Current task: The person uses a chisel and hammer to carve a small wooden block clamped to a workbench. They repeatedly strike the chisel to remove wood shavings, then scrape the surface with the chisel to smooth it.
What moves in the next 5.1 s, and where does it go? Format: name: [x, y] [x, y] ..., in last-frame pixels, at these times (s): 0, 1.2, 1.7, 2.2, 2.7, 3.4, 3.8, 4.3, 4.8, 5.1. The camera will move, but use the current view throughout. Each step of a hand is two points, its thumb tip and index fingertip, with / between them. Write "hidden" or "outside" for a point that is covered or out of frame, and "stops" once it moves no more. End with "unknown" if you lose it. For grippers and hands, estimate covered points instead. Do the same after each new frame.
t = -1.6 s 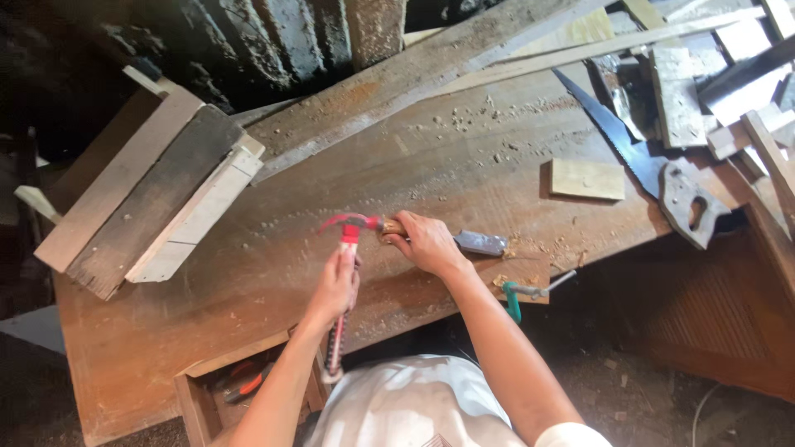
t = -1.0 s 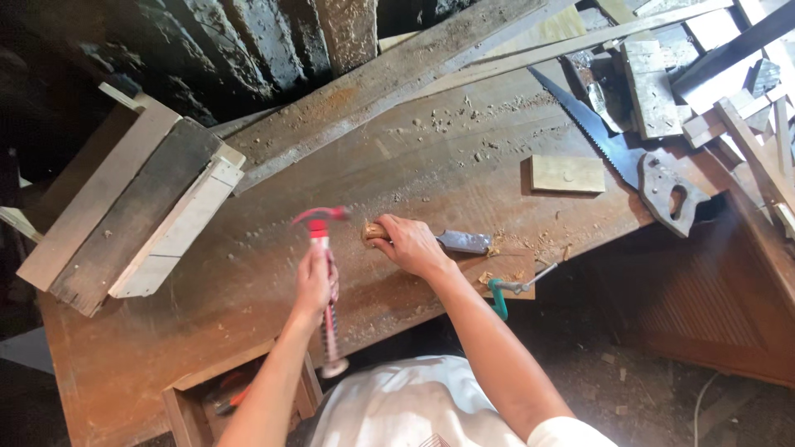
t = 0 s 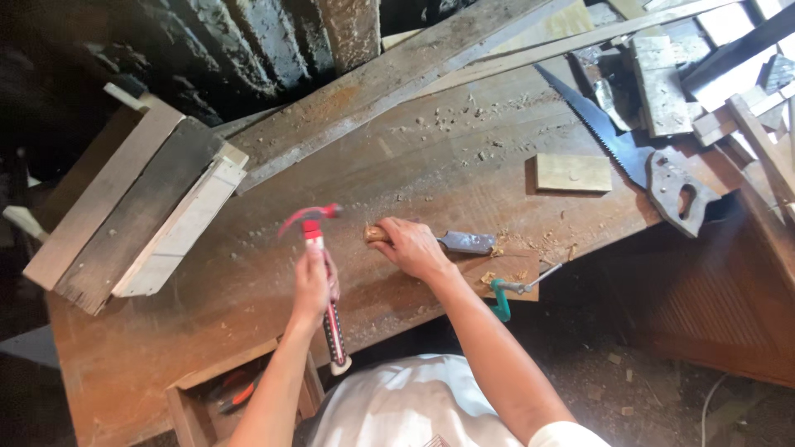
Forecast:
red claw hammer: [323, 281] [500, 344] [576, 337] [726, 343] [675, 342] [639, 343] [644, 346] [624, 341] [632, 340] [635, 338]
left hand: [314, 246]/[328, 263] [514, 331]/[508, 322] [585, 332]/[574, 316] [683, 349]/[688, 343] [460, 293]/[448, 283] [473, 279]/[452, 263] [470, 280]/[453, 259] [480, 281]/[462, 251] [465, 270]/[456, 254] [460, 268]/[455, 255]
right hand: [370, 245]/[376, 226] [508, 391]/[502, 382] [655, 354]/[622, 351] outside [674, 302]/[669, 330] [635, 302]/[632, 325] [670, 316]/[655, 344] [621, 305]/[618, 325] [642, 311]/[637, 337] [647, 304]/[644, 331]

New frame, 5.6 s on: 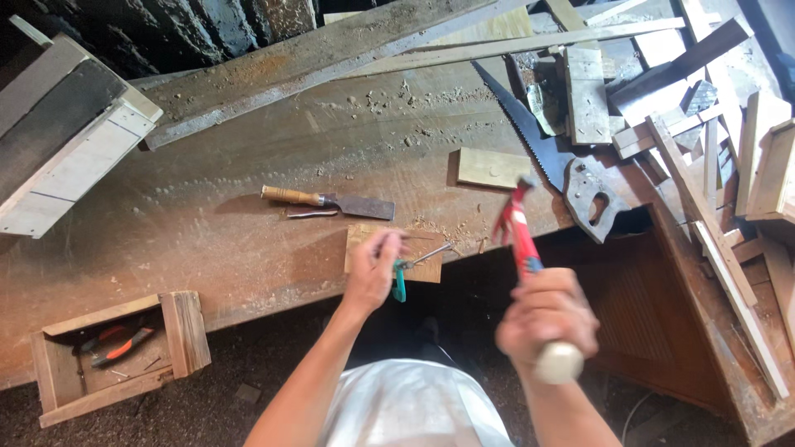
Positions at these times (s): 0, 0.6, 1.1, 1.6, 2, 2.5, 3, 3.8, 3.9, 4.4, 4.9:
red claw hammer: [528, 258] [403, 238] [426, 204] [430, 198] [430, 196] [423, 184] [415, 201] [406, 192] [410, 190] [415, 176] [412, 172]
left hand: [396, 238]/[406, 235] [401, 224]/[401, 212] [378, 212]/[375, 195] [346, 256]/[340, 249] [352, 287]/[347, 282] [367, 294]/[353, 288] [384, 294]/[358, 288] [387, 292]/[353, 291] stops
right hand: [549, 323]/[532, 325] [438, 336]/[442, 238] [435, 234]/[433, 241] [452, 213]/[451, 205] [449, 201]/[446, 197] [440, 189]/[438, 185] [440, 201]/[429, 192] [431, 196]/[416, 181] [435, 195]/[420, 184] [433, 186]/[426, 179] [431, 187]/[422, 175]

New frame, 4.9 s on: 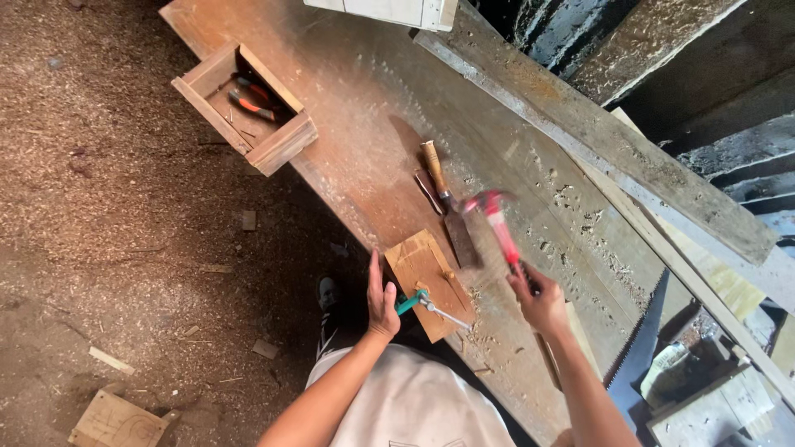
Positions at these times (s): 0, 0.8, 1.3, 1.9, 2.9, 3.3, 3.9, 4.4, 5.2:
red claw hammer: [512, 255] [530, 261] [502, 263] [504, 262] [486, 257] [495, 263] [481, 258] [497, 249] [514, 256]
left hand: [390, 282]/[373, 248] [397, 280]/[366, 259] [405, 267]/[390, 249] [373, 279]/[365, 262] [369, 278]/[372, 266] [367, 277]/[372, 264] [365, 278]/[371, 264] [365, 279]/[370, 265] [373, 273]/[376, 258]
right hand: [506, 280]/[514, 265] [518, 279]/[521, 279] [501, 287]/[506, 285] [503, 284]/[511, 267] [493, 281]/[497, 261] [497, 283]/[500, 267] [490, 275]/[492, 257] [493, 274]/[498, 256] [507, 276]/[507, 269]

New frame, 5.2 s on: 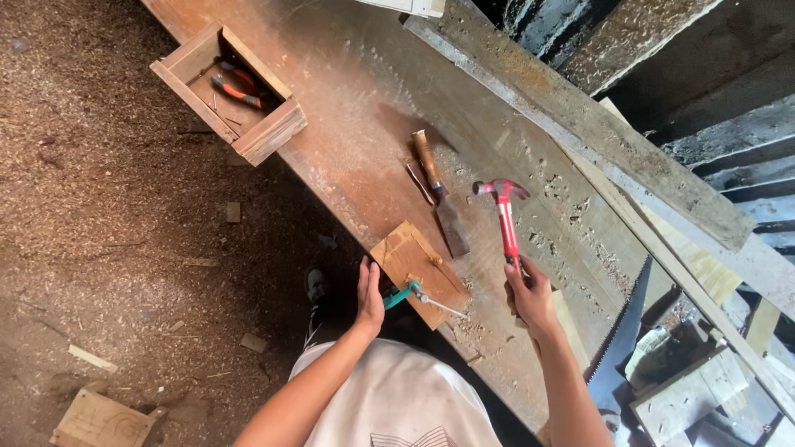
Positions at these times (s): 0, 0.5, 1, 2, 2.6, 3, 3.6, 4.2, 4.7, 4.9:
red claw hammer: [512, 250] [492, 257] [518, 261] [508, 257] stops
small carved brown wooden block: [420, 274] [420, 276] [419, 273] [413, 266] [413, 260] [413, 262] [411, 259] [415, 262] [413, 265] [411, 269]
green C-clamp: [401, 294] [401, 294] [401, 294] [401, 294] [394, 279] [394, 279] [390, 276] [379, 283] [389, 280] [389, 280]
left hand: [372, 266]/[374, 251] [373, 267]/[372, 254] [384, 264]/[390, 261] [374, 246]/[394, 245] [393, 285]/[411, 251] [391, 280]/[412, 254] [390, 279]/[412, 251] [390, 286]/[410, 267] [384, 296]/[412, 265] [371, 302]/[412, 270]
right hand: [507, 269]/[506, 262] [497, 273]/[499, 258] [510, 279]/[521, 270] [446, 309]/[457, 288] [433, 268]/[441, 269] [428, 271]/[438, 273] [418, 260]/[427, 254] [379, 275]/[376, 271] [415, 314]/[458, 313] [427, 344]/[429, 339]

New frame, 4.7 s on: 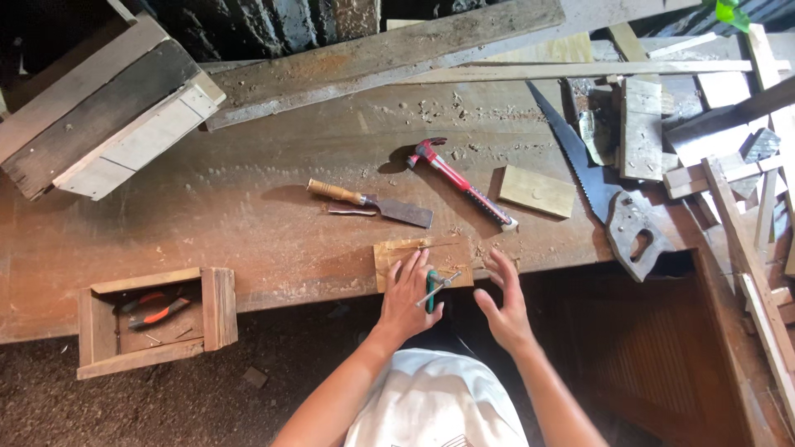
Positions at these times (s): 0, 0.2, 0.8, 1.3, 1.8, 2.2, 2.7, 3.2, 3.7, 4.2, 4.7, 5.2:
green C-clamp: [431, 289] [431, 289] [438, 290] [437, 286] [438, 284] [438, 286] [437, 284] [442, 280] [444, 279] [443, 272] [437, 284] [439, 285]
left hand: [441, 304]/[432, 265] [440, 318]/[435, 267] [450, 318]/[434, 265] [449, 318]/[434, 261] [424, 313]/[411, 231] [427, 301]/[415, 233] [426, 301]/[424, 238] [434, 298]/[470, 259] [438, 296]/[470, 266] [462, 285]/[438, 279] [397, 257]/[393, 243] [419, 274]/[403, 226]
right hand: [476, 288]/[495, 253] [497, 293]/[492, 288] [445, 277]/[425, 271] [454, 276]/[426, 270] [441, 273]/[425, 271] [438, 273]/[427, 274] [445, 271]/[429, 271] [448, 267]/[432, 266] [456, 269]/[432, 264] [449, 270]/[433, 267] [434, 273]/[435, 270] [436, 274]/[433, 271]

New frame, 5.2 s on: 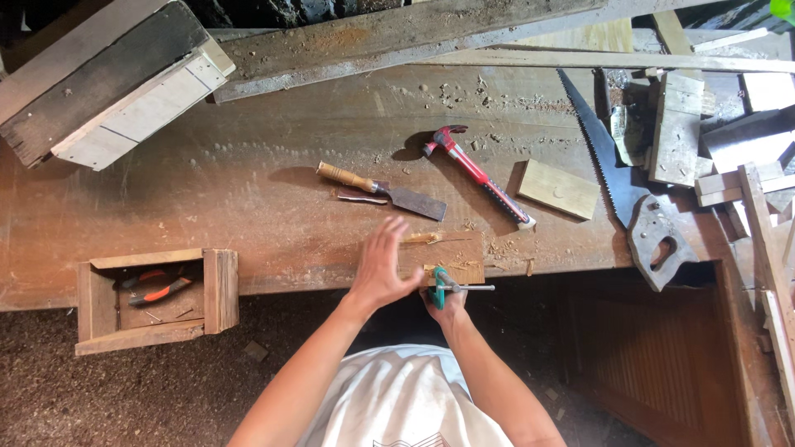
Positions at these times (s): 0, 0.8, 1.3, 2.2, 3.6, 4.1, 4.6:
left hand: [420, 275]/[407, 224] [409, 294]/[416, 230] [466, 295]/[471, 264] [484, 271]/[485, 284] [411, 286]/[418, 230] [424, 289]/[418, 234] [406, 246]/[409, 226]
right hand: [440, 271]/[437, 267] [439, 270]/[437, 264] [443, 267]/[428, 257] [473, 266]/[461, 272] [442, 270]/[434, 262] stops

